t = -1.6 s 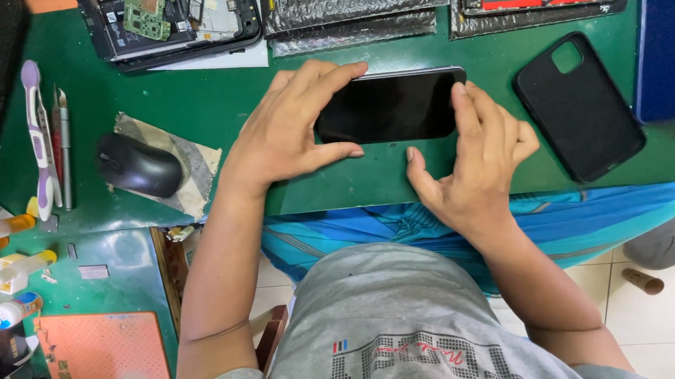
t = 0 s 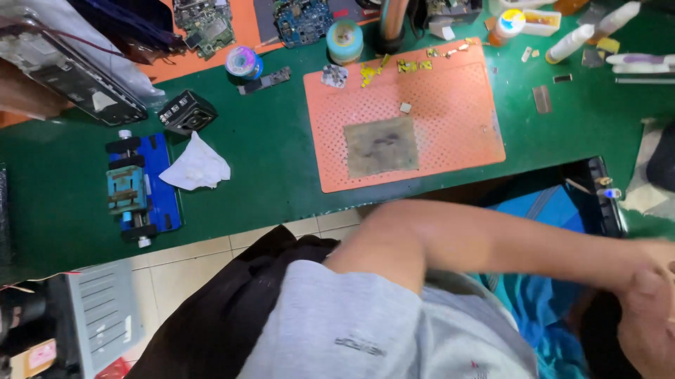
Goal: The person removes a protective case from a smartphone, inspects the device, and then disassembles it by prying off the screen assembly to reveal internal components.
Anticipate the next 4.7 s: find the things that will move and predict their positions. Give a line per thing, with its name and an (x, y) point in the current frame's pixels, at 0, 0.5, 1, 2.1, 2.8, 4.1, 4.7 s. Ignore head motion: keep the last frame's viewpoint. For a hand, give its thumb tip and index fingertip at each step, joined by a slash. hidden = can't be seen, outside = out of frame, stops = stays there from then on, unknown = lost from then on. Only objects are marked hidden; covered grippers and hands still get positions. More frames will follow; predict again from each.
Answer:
small black UV lamp with fan: (188, 113) (188, 113) (436, 224) outside outside outside outside
left hand: (622, 263)/(627, 261) (189, 142)/(142, 105) (565, 268)/(636, 257) outside outside outside outside

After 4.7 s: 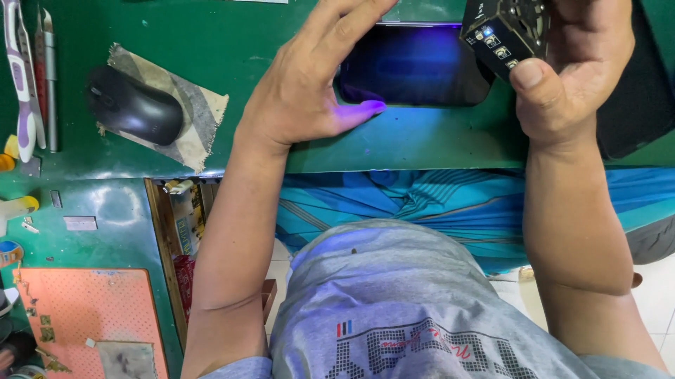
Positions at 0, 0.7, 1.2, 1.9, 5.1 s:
black smartphone: (413, 64) (427, 59) (423, 60) stops
small black UV lamp with fan: (506, 35) (539, 34) (505, 38) (560, 10) (535, 5)
right hand: (529, 68)/outside (561, 62)/outside (522, 72)/outside (584, 12)/outside (554, 24)/outside

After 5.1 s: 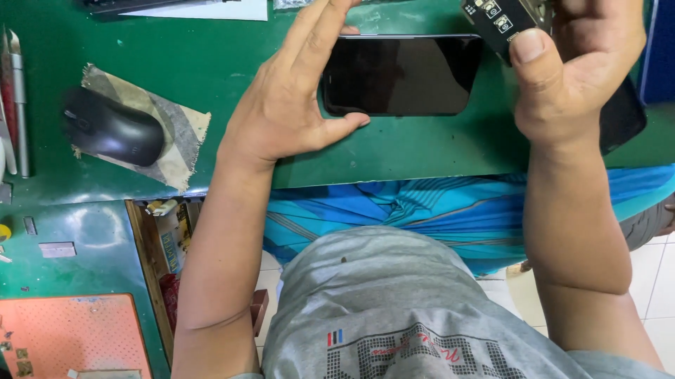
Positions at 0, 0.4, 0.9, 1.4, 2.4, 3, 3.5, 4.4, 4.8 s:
small black UV lamp with fan: (507, 23) (500, 26) (517, 54) (513, 55) (515, 55) (516, 60) (518, 60) (545, 73) (554, 66)
left hand: (367, 117)/outside (368, 105)/(393, 73) (368, 106)/(361, 71) (377, 107)/(362, 66) (369, 105)/(364, 59) (369, 107)/(365, 58) (370, 106)/(365, 57) (369, 107)/(367, 55) (366, 111)/(368, 49)
right hand: (526, 43)/outside (506, 41)/outside (529, 67)/(539, 34) (408, 130)/(396, 90) (488, 70)/(540, 27) (538, 77)/(546, 38) (539, 78)/(544, 39) (594, 94)/(586, 48) (618, 85)/(581, 44)

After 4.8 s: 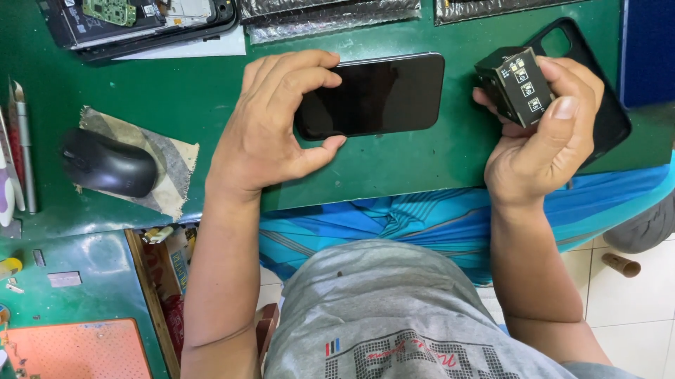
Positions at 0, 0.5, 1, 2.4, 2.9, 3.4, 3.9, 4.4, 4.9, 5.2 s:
black smartphone: (368, 96) (368, 96) (370, 96) (338, 97) (335, 96) (352, 101) (376, 96) (383, 39) (383, 44) (383, 51)
small black UV lamp with fan: (515, 86) (545, 86) (539, 82) hidden hidden hidden hidden hidden hidden hidden
left hand: (342, 136)/(335, 81) (344, 133)/(336, 82) (345, 133)/(338, 83) (321, 141)/(321, 72) (318, 138)/(316, 71) (327, 146)/(334, 65) (348, 129)/(354, 61) (364, 88)/outside (363, 103)/outside (364, 108)/outside
right hand: (572, 104)/(538, 64) (617, 98)/(558, 63) (594, 97)/(555, 62) unknown

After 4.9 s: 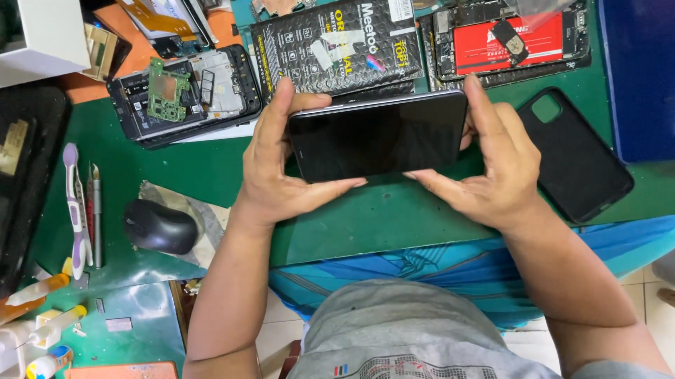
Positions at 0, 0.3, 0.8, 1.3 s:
black smartphone: (377, 137) (376, 144) (374, 154) (375, 156)
left hand: (364, 179)/(282, 85) (365, 184)/(281, 99) (366, 193)/(269, 116) (364, 193)/(269, 116)
right hand: (410, 166)/(476, 84) (409, 172)/(474, 89) (407, 179)/(475, 99) (406, 182)/(476, 101)

